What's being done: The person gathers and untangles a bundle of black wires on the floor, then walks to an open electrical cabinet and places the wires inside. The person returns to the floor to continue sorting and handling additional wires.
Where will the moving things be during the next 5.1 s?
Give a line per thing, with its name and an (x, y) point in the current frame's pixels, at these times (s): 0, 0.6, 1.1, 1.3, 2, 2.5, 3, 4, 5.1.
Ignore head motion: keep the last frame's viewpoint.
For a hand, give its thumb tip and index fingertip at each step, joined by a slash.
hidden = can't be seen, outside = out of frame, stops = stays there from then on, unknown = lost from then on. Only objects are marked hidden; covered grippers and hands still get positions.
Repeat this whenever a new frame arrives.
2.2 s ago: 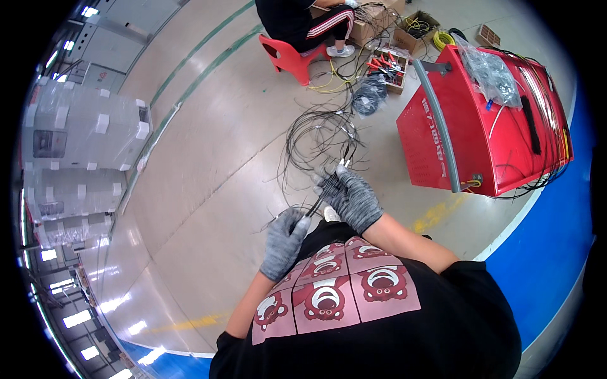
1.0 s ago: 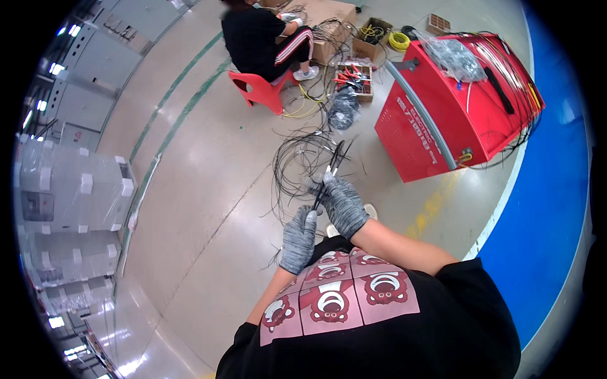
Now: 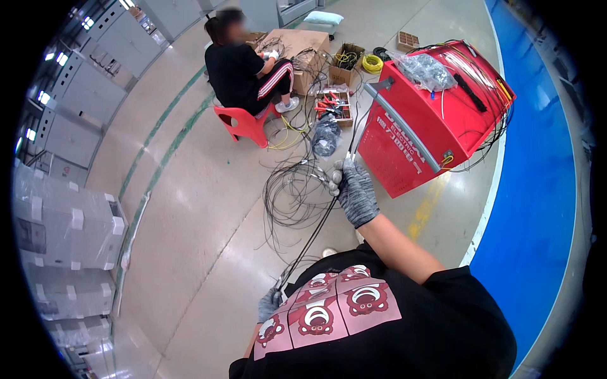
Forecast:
black wire bundle with white labels: (322, 220) (322, 208) (296, 190) (361, 171) (394, 154) (397, 146) (397, 146) (364, 166) (320, 184)
left hand: (275, 292)/(278, 292) (285, 231)/(286, 219) (307, 199)/(313, 195) (352, 194)/(347, 184) (397, 165)/(394, 167) (403, 158)/(401, 167) (402, 155)/(402, 165) (361, 188)/(357, 184) (312, 196)/(322, 197)
right hand: (346, 159)/(338, 166) (322, 184)/(314, 192) (337, 204)/(337, 191) (360, 188)/(358, 179) (463, 117)/(464, 111) (470, 102)/(473, 101) (474, 114)/(478, 114) (367, 176)/(370, 167) (332, 197)/(332, 193)

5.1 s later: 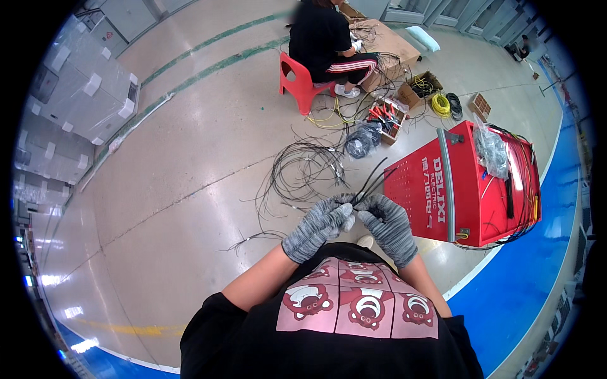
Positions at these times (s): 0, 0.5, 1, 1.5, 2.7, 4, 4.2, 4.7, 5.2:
black wire bundle with white labels: (360, 195) (356, 186) (356, 187) (364, 189) (309, 181) (181, 279) (178, 299) (243, 245) (243, 245)
left hand: (350, 204)/(356, 209) (347, 196)/(355, 199) (349, 197)/(349, 193) (347, 205)/(352, 192) (340, 201)/(339, 198) (120, 263)/(117, 257) (139, 272)/(135, 265) (307, 248)/(300, 236) (315, 240)/(314, 235)
right hand: (363, 213)/(364, 209) (365, 211)/(374, 203) (356, 206)/(361, 202) (352, 204)/(356, 202) (352, 218)/(347, 212) (339, 217)/(334, 221) (343, 214)/(341, 220) (357, 208)/(357, 209) (342, 162)/(342, 157)

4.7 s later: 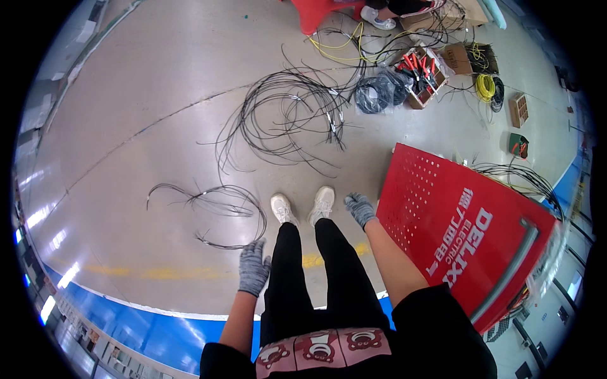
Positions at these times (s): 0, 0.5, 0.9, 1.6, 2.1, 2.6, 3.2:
black wire bundle with white labels: (303, 83) (303, 83) (317, 88) (321, 140) (360, 287) outside outside
left hand: (267, 259)/(260, 241) (281, 239)/(280, 231) (280, 229)/(280, 221) (291, 223)/(293, 220) (331, 259)/(337, 248) (321, 348)/(325, 324) (329, 367)/(323, 355)
right hand: (347, 198)/(347, 197) (343, 112)/(346, 105) (343, 101)/(342, 96) (330, 168)/(327, 168) (348, 275)/(344, 263) (332, 331)/(307, 325) (351, 378)/(333, 368)

